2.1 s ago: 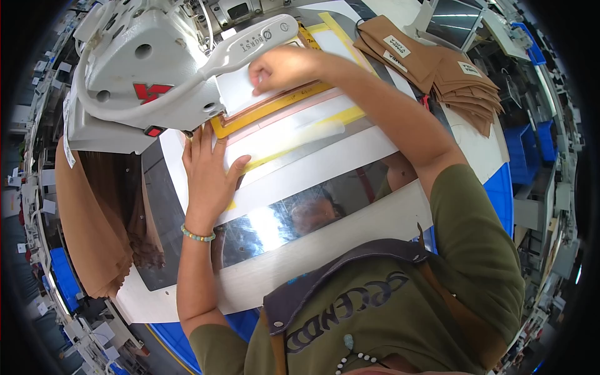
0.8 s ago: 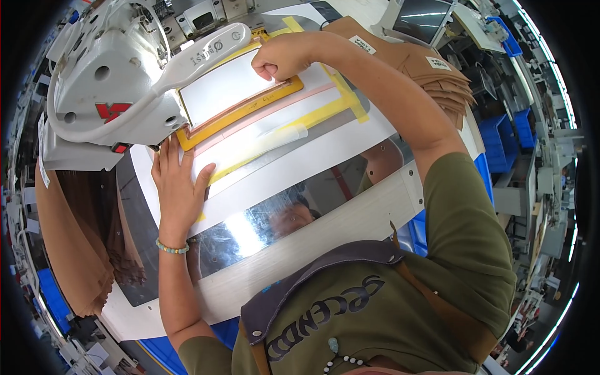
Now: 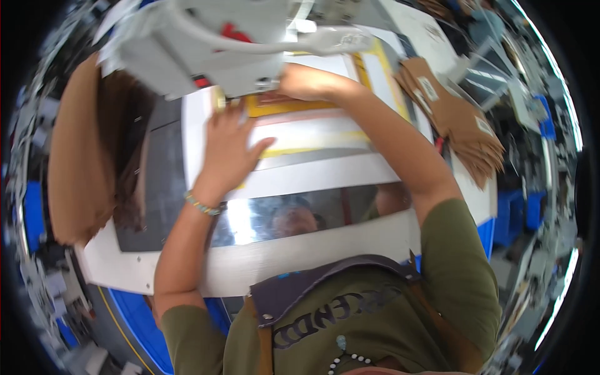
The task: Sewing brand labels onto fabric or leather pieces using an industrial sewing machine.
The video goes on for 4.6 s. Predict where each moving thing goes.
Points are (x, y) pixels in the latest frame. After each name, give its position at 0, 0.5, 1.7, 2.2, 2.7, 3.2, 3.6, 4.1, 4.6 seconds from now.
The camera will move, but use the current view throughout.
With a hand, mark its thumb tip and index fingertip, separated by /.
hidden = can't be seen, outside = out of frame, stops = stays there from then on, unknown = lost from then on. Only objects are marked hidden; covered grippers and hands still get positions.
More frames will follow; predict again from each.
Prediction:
large brown fabric panel: (77, 155) (65, 167) (178, 146) (172, 155) (208, 129) (231, 112) (316, 82) (318, 83) (326, 82)
left hand: (270, 139)/(254, 111) (111, 114)/(97, 100) (180, 200)/(185, 183) (147, 234)/(144, 228) (160, 183)/(156, 172) (198, 114)/(195, 94) (214, 106)/(208, 101) (231, 141)/(232, 110) (225, 151)/(231, 119)
right hand: (271, 93)/(262, 95) (363, 73)/(350, 70) (270, 141)/(256, 133) (245, 147)/(241, 145) (306, 130)/(302, 126) (313, 131)/(311, 129) (375, 118)/(376, 117) (388, 110)/(389, 109) (394, 122)/(397, 105)

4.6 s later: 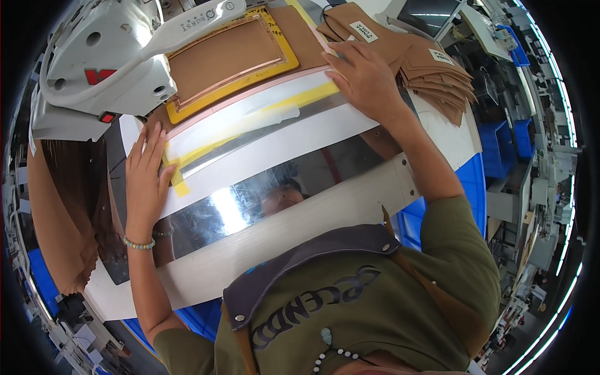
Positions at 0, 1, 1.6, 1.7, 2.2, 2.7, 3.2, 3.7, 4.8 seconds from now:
large brown fabric panel: (228, 62) (228, 58) (229, 61) (223, 67) (220, 62) (233, 61) (228, 57) (219, 46) (203, 52)
left hand: (167, 163)/(163, 130) (170, 156)/(165, 126) (161, 156)/(156, 129) (160, 157)/(152, 131) (177, 147)/(172, 118) (176, 145)/(168, 120) (174, 149)/(167, 122) (159, 118)/(156, 106) (142, 106)/(140, 99)
right hand: (329, 76)/(328, 57) (298, 43)/(294, 22) (333, 77)/(322, 59) (331, 74)/(320, 58) (335, 76)/(322, 53) (340, 75)/(331, 51) (328, 80)/(320, 57) (301, 45)/(298, 27) (302, 28)/(300, 26)

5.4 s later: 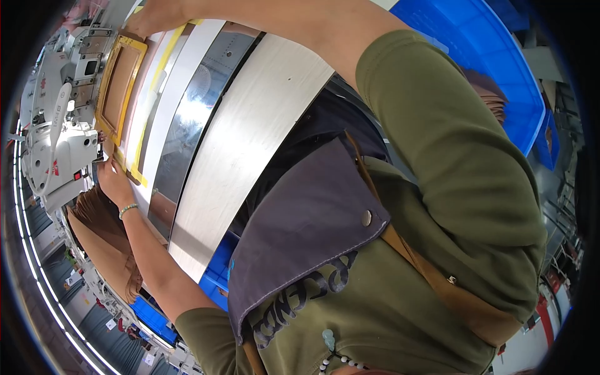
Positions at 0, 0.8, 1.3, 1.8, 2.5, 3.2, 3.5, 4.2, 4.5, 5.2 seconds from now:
large brown fabric panel: (116, 82) (114, 106) (113, 86) (107, 100) (115, 83) (107, 93) stops
translucent white strip: hidden hidden hidden hidden hidden (143, 137) (138, 137) (127, 145) (125, 41) (128, 109)
left hand: (112, 161)/(110, 155) (112, 171)/(111, 163) (118, 160)/(113, 157) (121, 155)/(115, 153) (135, 166)/(121, 162) (144, 160)/(135, 157) (139, 162)/(129, 159) (132, 154)/(130, 152) (144, 157)/(131, 150) (152, 143)/(128, 135)
right hand: (147, 33)/(147, 32) (139, 42)/(138, 42) (137, 40)/(137, 37) (152, 60)/(152, 59) (160, 36)/(157, 35) (151, 113)/(151, 108) (147, 103)/(148, 99) (128, 144)/(126, 141) (111, 47)/(120, 43) (132, 110)/(133, 107)

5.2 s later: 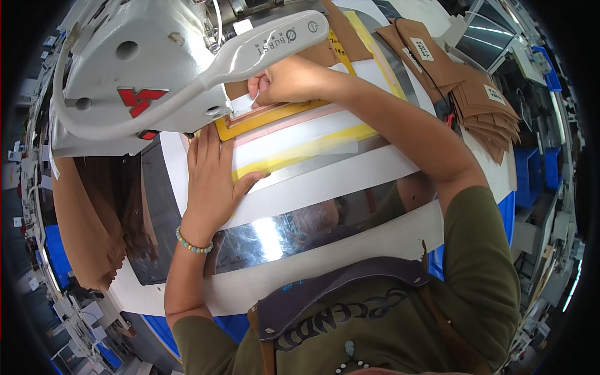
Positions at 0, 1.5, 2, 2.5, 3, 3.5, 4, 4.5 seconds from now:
large brown fabric panel: (319, 53) (319, 53) (319, 53) (271, 64) (258, 47) (271, 60) (255, 43) (320, 12)
left hand: (263, 172)/(230, 125) (252, 162)/(231, 128) (252, 161)/(231, 127) (193, 145)/(186, 126) (171, 118)/(167, 109) (164, 128)/(163, 125) (167, 112)/(163, 105) (176, 117)/(170, 109)
right hand: (260, 105)/(259, 100) (343, 77)/(337, 82) (289, 79)/(292, 85) (326, 48)/(323, 46) (342, 34)/(336, 29) (358, 54)/(343, 35) (317, 47)/(311, 45) (307, 55)/(303, 55)

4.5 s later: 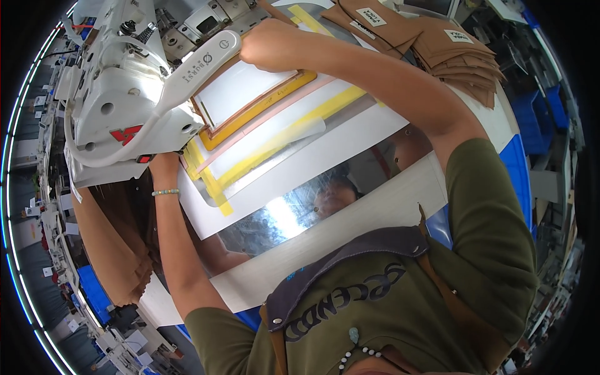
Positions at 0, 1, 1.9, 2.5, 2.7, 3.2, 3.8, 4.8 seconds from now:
large brown fabric panel: (274, 13) (278, 17) (278, 17) (280, 16) (239, 57) (242, 73) (248, 81) (240, 85)
left hand: (175, 138)/(168, 133) (187, 144)/(180, 144) (185, 139)/(182, 136) (179, 132)/(176, 125) (179, 137)/(177, 131) (183, 146)/(181, 146) (197, 168)/(200, 152) (214, 179)/(199, 152)
right hand: (267, 56)/(264, 57) (258, 63)/(257, 63) (234, 64)/(229, 63) (307, 67)/(305, 64) (301, 29)/(288, 22) (325, 39)/(314, 36) (349, 70)/(340, 65) (361, 83)/(348, 62)

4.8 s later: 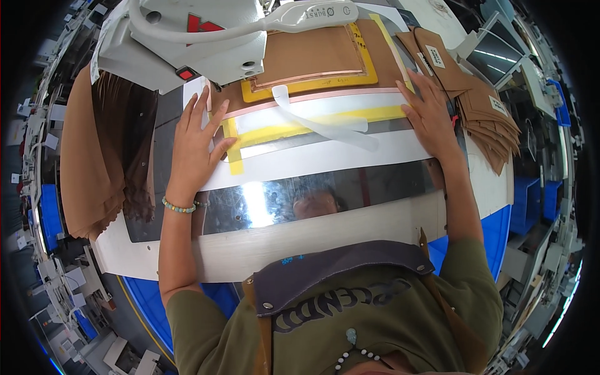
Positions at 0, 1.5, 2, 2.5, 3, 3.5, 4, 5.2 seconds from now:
large brown fabric panel: (305, 56) (388, 55) stops
small brown piece with brand label: (440, 60) (431, 55) (430, 30) (292, 58) (285, 66) (303, 55) (304, 53) (296, 51)
translucent white strip: (322, 128) (316, 133) (298, 151) (306, 166) stops
flat translucent white strip: (335, 125) (338, 130) (313, 148) (322, 166) stops
left hand: (229, 137)/(227, 103) (297, 159)/(312, 130) (267, 155)/(278, 125) (257, 146)/(261, 125) (246, 79)/(256, 66) (246, 67)/(258, 52) (244, 69)/(252, 52) (212, 73)/(221, 61)
right hand: (405, 106)/(400, 84) (427, 51)/(433, 51) (428, 9)/(425, 4) (306, 51)/(296, 50) (293, 63)/(279, 59) (279, 88)/(255, 89) (275, 87)/(256, 91) (275, 84)/(257, 86)

